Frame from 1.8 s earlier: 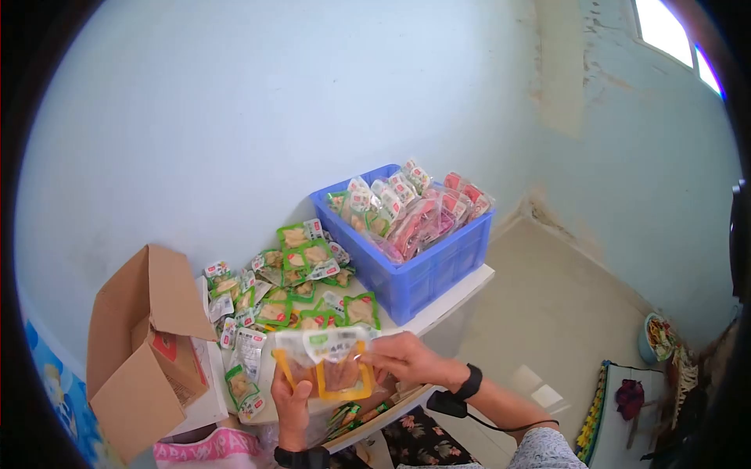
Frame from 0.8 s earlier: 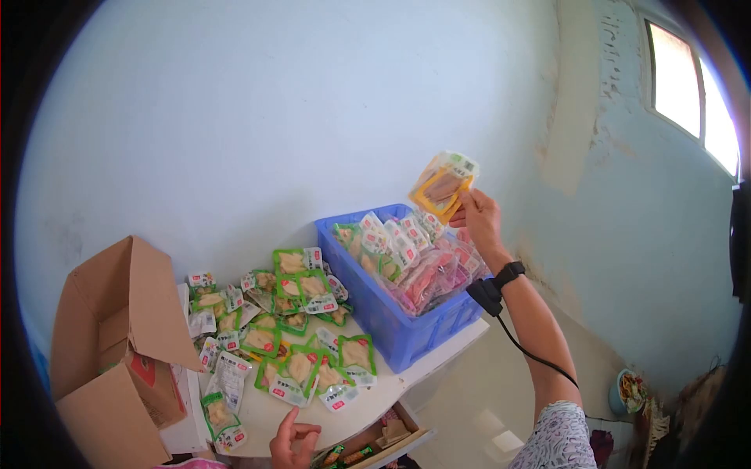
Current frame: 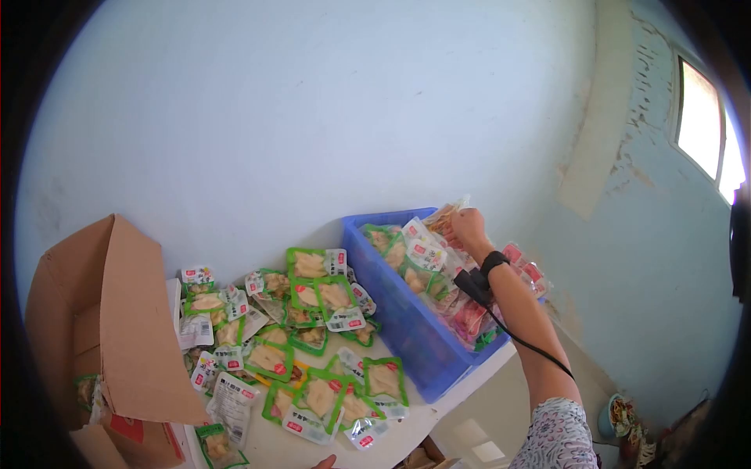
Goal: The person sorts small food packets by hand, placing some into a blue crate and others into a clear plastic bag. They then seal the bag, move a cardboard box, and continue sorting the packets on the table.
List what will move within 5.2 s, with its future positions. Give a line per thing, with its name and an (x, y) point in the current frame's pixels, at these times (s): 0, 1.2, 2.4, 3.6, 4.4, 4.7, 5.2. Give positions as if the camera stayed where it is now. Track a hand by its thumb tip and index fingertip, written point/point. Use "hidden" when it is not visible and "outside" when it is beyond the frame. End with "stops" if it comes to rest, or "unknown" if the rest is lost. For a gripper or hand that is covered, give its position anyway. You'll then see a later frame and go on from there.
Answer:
left hand: outside/(333, 455) outside unknown
right hand: (453, 213)/(449, 226) outside outside outside outside outside outside

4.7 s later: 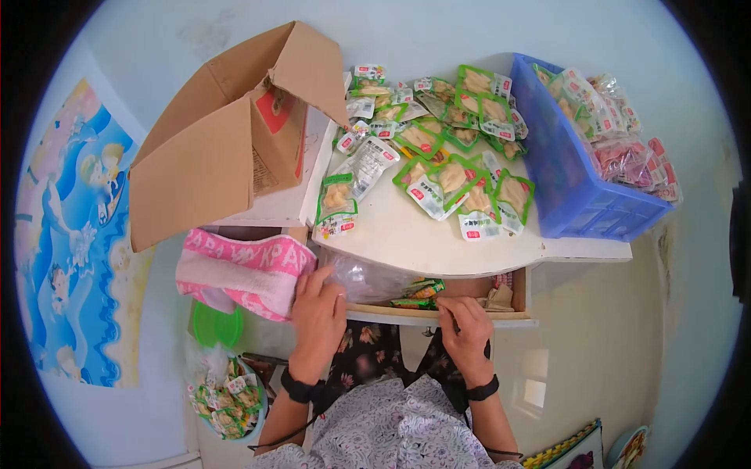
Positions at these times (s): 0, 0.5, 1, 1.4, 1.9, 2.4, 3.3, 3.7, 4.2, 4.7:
clear plastic zip bag: (364, 279) (370, 275) (309, 266) (352, 265) (411, 286) (421, 291) (399, 251) (409, 235) (397, 225) (391, 228)
green snack packet: (446, 185) (446, 185) (446, 185) (446, 185) (446, 185) (446, 185) (446, 185) (446, 185) (438, 182) (428, 168)
left hand: (339, 293)/(337, 287) (317, 254)/(319, 248) (228, 240)/(238, 235) (383, 301)/(384, 276) (455, 342)/(463, 326) (367, 283)/(367, 261) (366, 274)/(364, 245) (416, 250)/(408, 211) (417, 250)/(410, 211) (419, 252)/(416, 213)
right hand: (446, 309)/(445, 301) (443, 311)/(456, 284) (396, 302)/(399, 293) (409, 298)/(411, 289) (471, 285)/(465, 278) (491, 291)/(481, 289) (463, 241)/(480, 218) (476, 215)/(486, 198) (464, 185)/(484, 163) (440, 171)/(441, 177)

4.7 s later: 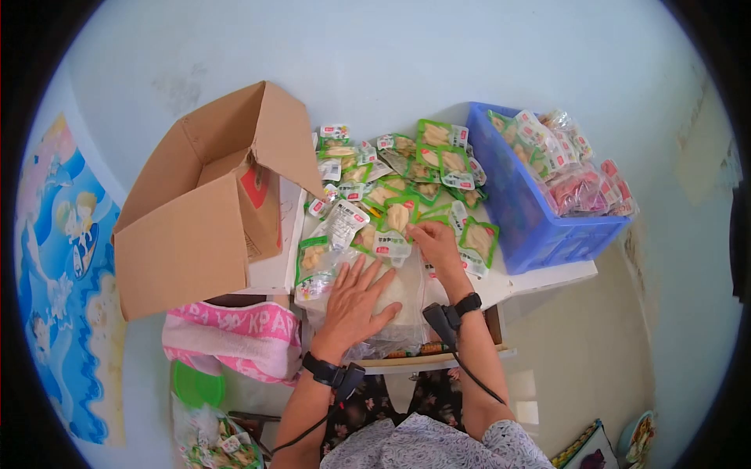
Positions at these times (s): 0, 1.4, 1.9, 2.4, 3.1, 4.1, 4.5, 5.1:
clear plastic zip bag: (370, 287) (394, 284) (414, 291) (396, 289) (361, 282) (366, 287) (393, 296) (387, 302)
green snack packet: (397, 226) (507, 306) (504, 335) (417, 295) (377, 304) (377, 304) (377, 304) hidden
green snack packet: (447, 254) (447, 254) (447, 254) (447, 254) (447, 254) (476, 297) (461, 317) (387, 276)
left hand: (398, 306)/(391, 271) (439, 310)/(432, 308) (449, 314)/(445, 310) (446, 317)/(443, 312) (398, 303)/(399, 295) (411, 309)/(411, 304) (454, 322)/(454, 318) (401, 326)/(397, 308)
right hand: (409, 229)/(409, 234) (503, 314)/(501, 308) (494, 328)/(487, 325) (437, 306)/(435, 280) (457, 277)/(449, 268) (496, 299)/(498, 301) (466, 312)/(465, 304) (440, 297)/(454, 267)

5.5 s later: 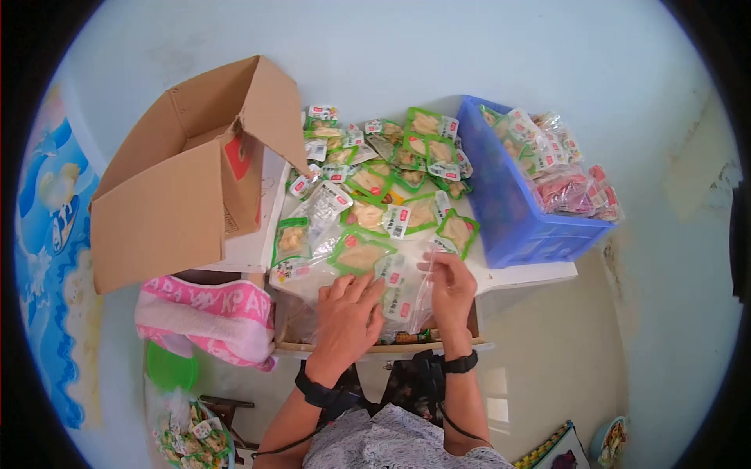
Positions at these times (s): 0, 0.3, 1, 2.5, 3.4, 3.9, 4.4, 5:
green snack packet: (454, 234) (456, 234) (465, 273) (346, 290) stops
green snack packet: (375, 217) (375, 217) (375, 217) (375, 217) (369, 219) (369, 218) (468, 279) (455, 298)
left hand: (377, 309)/(382, 283) (375, 308)/(383, 280) (379, 311)/(379, 281) (390, 299)/(389, 293) (399, 316)/(397, 302) (397, 317)/(398, 304) (407, 303)/(399, 301) (418, 293)/(409, 296)
right hand: (434, 268)/(432, 253) (456, 255)/(472, 233) (489, 278)/(496, 267) (436, 241)/(433, 250) (390, 225)/(410, 217) (385, 227)/(393, 228) (501, 292)/(501, 295) (487, 309)/(489, 310)

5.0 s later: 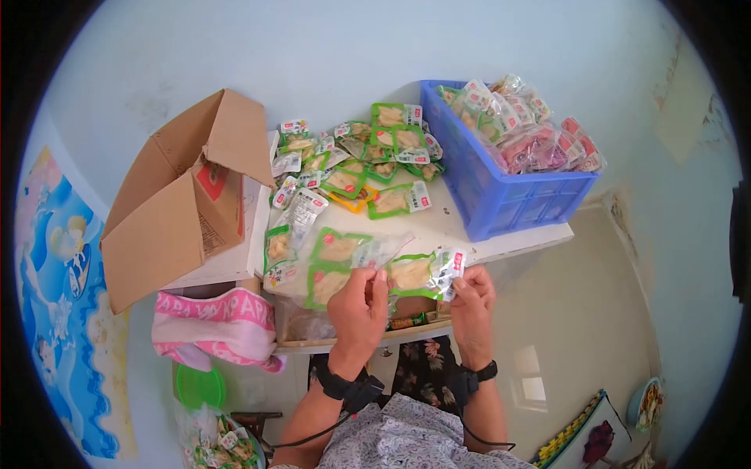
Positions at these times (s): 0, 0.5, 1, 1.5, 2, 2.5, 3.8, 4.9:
clear plastic zip bag: (346, 265) (335, 265) (331, 260) (333, 260) (334, 261) (341, 266) (329, 265) (334, 267)
green snack packet: (424, 273) (381, 252) (336, 250) stops
green snack packet: (398, 200) (398, 200) (398, 200) (394, 201) (400, 206) (447, 268) (330, 279) (323, 280)
left hand: (383, 273)/(377, 278) (388, 268)/(384, 267) (376, 277)/(373, 273) (361, 275)/(358, 268) (365, 277)/(361, 268) (366, 279)/(364, 276) (388, 277)/(386, 268) (380, 292)/(377, 282)
right hand: (459, 280)/(462, 282) (409, 267)/(414, 268) (371, 253)/(371, 256) (421, 201)/(436, 191) (417, 212)/(422, 206) (472, 291)/(472, 283) (374, 282)/(370, 274) (343, 197)/(344, 175)

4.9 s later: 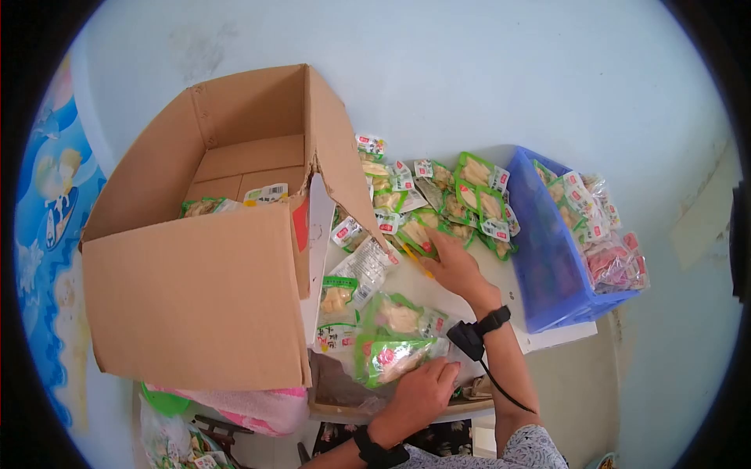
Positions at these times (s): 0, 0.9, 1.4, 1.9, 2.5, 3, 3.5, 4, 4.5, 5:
clear plastic zip bag: (405, 342) (422, 350) (434, 356) (441, 354) (447, 356) (466, 368) (463, 366) (455, 366) (430, 357) (478, 316)
green snack packet: (397, 359) (397, 359) (397, 359) (397, 359) (397, 359) (397, 359) (409, 374) (409, 371) (407, 365) hidden
green snack packet: (419, 232) (497, 339) (508, 348) (526, 364) (531, 365) (507, 386) (428, 332) hidden hidden hidden
left hand: (453, 380)/(454, 370) (457, 379)/(461, 374) (461, 377)/(458, 373) (460, 375)/(459, 370) (466, 373)/(458, 372) (482, 379)/(480, 376) (498, 389)/(501, 385) (434, 354)/(462, 306) (419, 332)/(424, 294) (429, 334)/(427, 312)
right hand: (422, 258)/(427, 231) (534, 345)/(534, 318) (489, 381)/(502, 359) (532, 384)/(540, 375) (535, 384)/(532, 377) (523, 388)/(517, 384) (464, 338)/(455, 322) (488, 396)/(516, 355) (460, 388)/(470, 369) (561, 321)/(567, 317)

